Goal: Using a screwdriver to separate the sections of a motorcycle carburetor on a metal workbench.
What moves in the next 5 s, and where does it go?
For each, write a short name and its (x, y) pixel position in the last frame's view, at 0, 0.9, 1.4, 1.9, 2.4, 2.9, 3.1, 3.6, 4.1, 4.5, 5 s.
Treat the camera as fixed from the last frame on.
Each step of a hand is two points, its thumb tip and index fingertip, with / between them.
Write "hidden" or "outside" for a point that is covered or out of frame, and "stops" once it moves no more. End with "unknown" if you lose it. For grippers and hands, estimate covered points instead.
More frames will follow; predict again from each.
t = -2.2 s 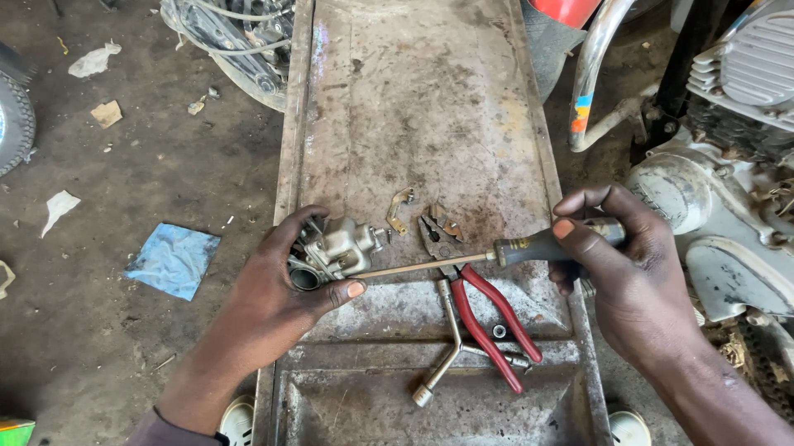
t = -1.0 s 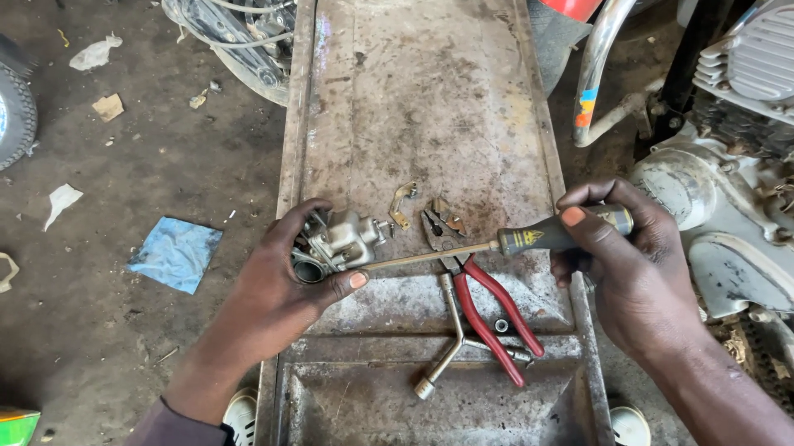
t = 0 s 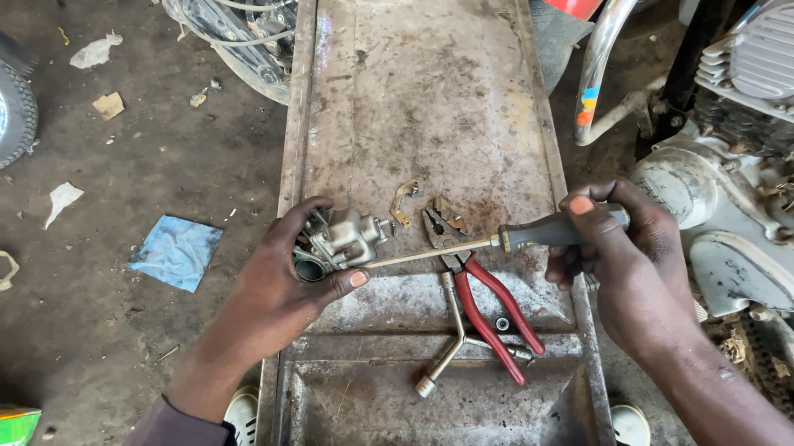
right hand: (576, 199)/(572, 211) (566, 208)/(567, 203) (563, 205)/(567, 202) (567, 208)/(568, 197) (560, 215)/(566, 193) (568, 215)/(569, 194) (570, 202)/(566, 207) (566, 199)/(572, 204) (571, 204)/(568, 203) (563, 211)/(567, 201) (560, 210)/(566, 214)

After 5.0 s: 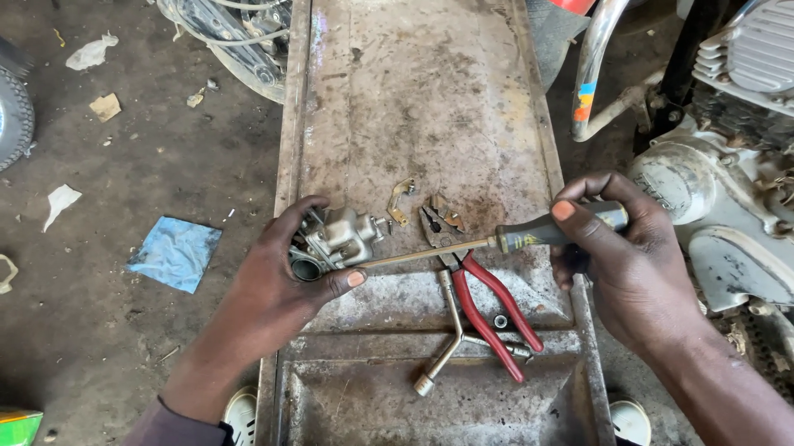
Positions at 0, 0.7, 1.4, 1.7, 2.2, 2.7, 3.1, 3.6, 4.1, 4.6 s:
right hand: (556, 206)/(562, 211) (555, 211)/(563, 204) (555, 216)/(567, 226) (558, 216)/(569, 226) (563, 214)/(570, 221) (555, 207)/(573, 211) (559, 190)/(566, 214) (587, 184)/(570, 208) (579, 211)/(567, 201) (565, 209)/(568, 202)

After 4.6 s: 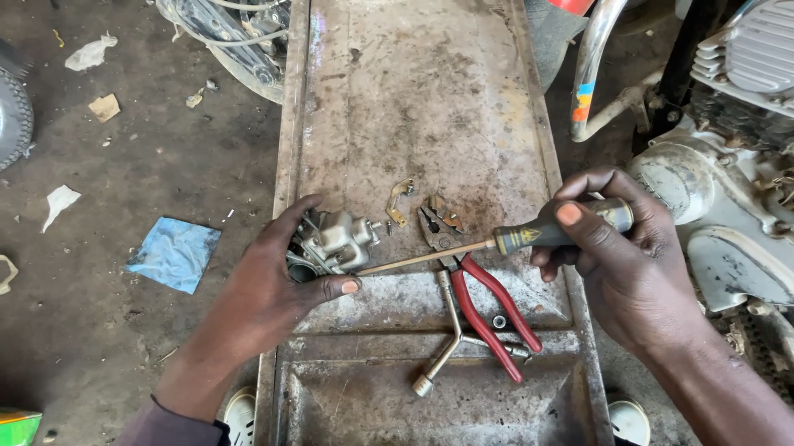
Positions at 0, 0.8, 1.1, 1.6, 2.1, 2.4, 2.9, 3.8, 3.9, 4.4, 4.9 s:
left hand: (357, 287)/(321, 195) (356, 283)/(321, 197) (357, 282)/(319, 196) (357, 281)/(320, 196) (358, 278)/(318, 193) (357, 281)/(318, 195) (360, 281)/(316, 202) (359, 282)/(321, 212) stops
right hand: (562, 209)/(566, 202) (578, 188)/(561, 210) (571, 204)/(557, 200) (565, 210)/(557, 200) (552, 215)/(552, 194) (557, 193)/(565, 235) (564, 185)/(571, 233) (570, 184)/(574, 239) (567, 197)/(568, 215) (567, 193)/(560, 220) (573, 183)/(557, 218)

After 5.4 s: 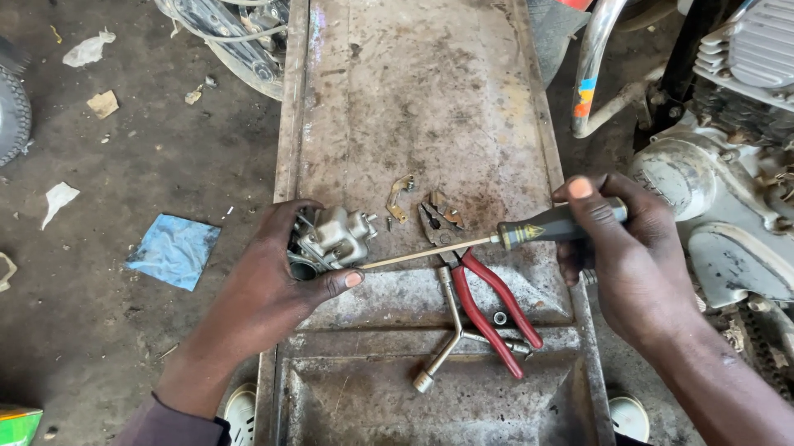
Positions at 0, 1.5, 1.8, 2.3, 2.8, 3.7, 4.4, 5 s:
right hand: (573, 182)/(558, 205) (558, 186)/(564, 209) (556, 198)/(564, 188) (576, 176)/(572, 218) (570, 182)/(569, 205) (583, 208)/(561, 189) (587, 179)/(559, 201) (564, 202)/(562, 184)

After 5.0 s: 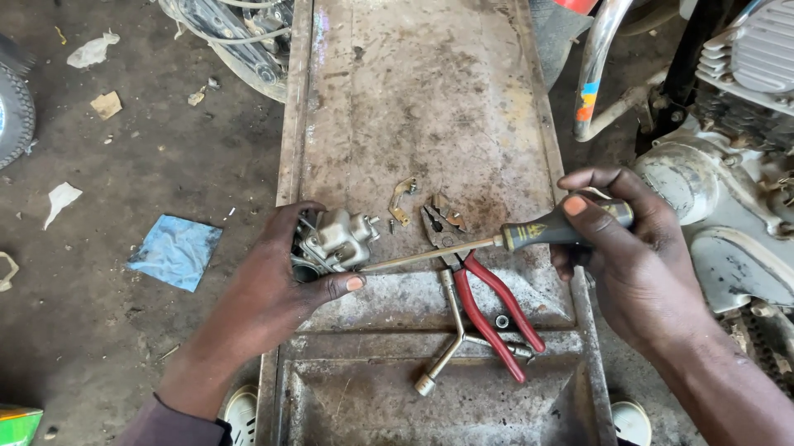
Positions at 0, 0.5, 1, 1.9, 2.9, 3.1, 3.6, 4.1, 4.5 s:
left hand: (363, 284)/(326, 213) (363, 284)/(323, 208) (361, 281)/(324, 192) (357, 280)/(327, 210) (352, 280)/(328, 214) stops
right hand: (568, 205)/(566, 188) (565, 201)/(565, 186) (567, 192)/(570, 200) (576, 219)/(566, 182) (579, 192)/(562, 195) (563, 204)/(565, 190) (563, 199)/(570, 204) (579, 226)/(566, 211) (580, 228)/(572, 213)

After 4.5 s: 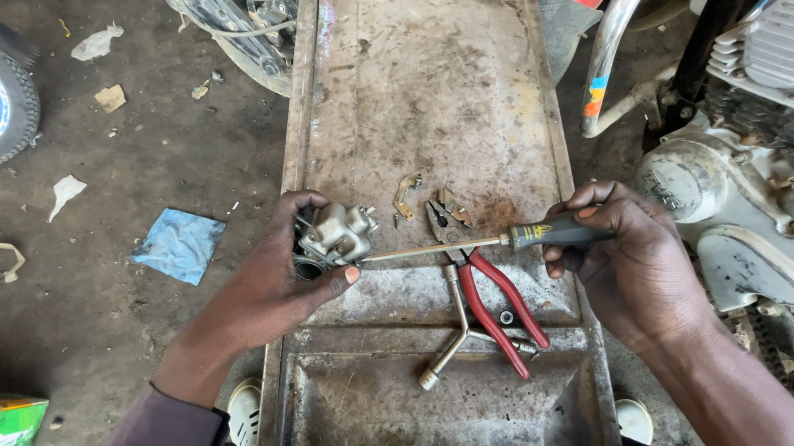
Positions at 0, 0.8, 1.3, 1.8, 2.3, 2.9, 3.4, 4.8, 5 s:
silver metal carburetor: (334, 237) (334, 236) (334, 235) (339, 225) (351, 220) stops
long screwdriver with dark grey handle: (498, 240) (496, 243) (497, 242) (505, 235) (515, 229) (517, 227) stops
left hand: (355, 273)/(330, 208) (353, 269)/(329, 208) (364, 269)/(335, 210) (379, 265)/(332, 199) (384, 263)/(340, 195) (379, 259)/(328, 191) stops
right hand: (587, 224)/(580, 208) (580, 223)/(576, 212) (581, 222)/(577, 214) (591, 215)/(588, 209) (609, 210)/(601, 208) (609, 208)/(605, 204) (605, 213)/(606, 204) (610, 212)/(611, 204) (611, 212)/(613, 204)

